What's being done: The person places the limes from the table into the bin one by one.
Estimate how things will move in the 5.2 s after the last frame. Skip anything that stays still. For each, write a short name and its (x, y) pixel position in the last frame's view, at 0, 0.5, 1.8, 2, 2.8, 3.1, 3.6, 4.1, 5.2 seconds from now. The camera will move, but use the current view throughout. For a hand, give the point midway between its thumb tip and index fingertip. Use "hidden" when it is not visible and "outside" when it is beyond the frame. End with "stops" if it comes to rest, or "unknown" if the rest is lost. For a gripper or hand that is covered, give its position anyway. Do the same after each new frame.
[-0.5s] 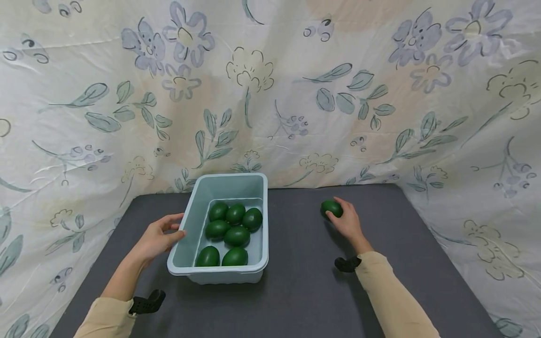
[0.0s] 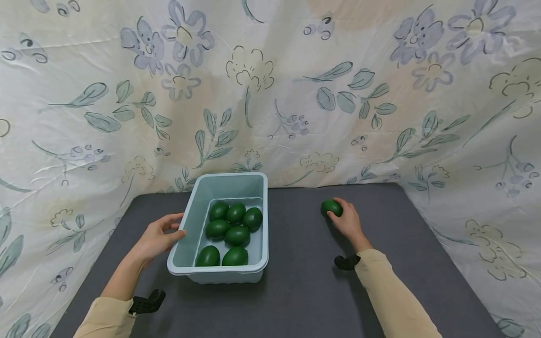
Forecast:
green lime: (332, 208) (333, 206) (313, 192) (308, 192) (285, 190) (276, 190) (258, 189) (242, 191) (216, 204)
right hand: (334, 206) (334, 203) (314, 190) (310, 190) (285, 189) (276, 189) (257, 187) (241, 190) (214, 200)

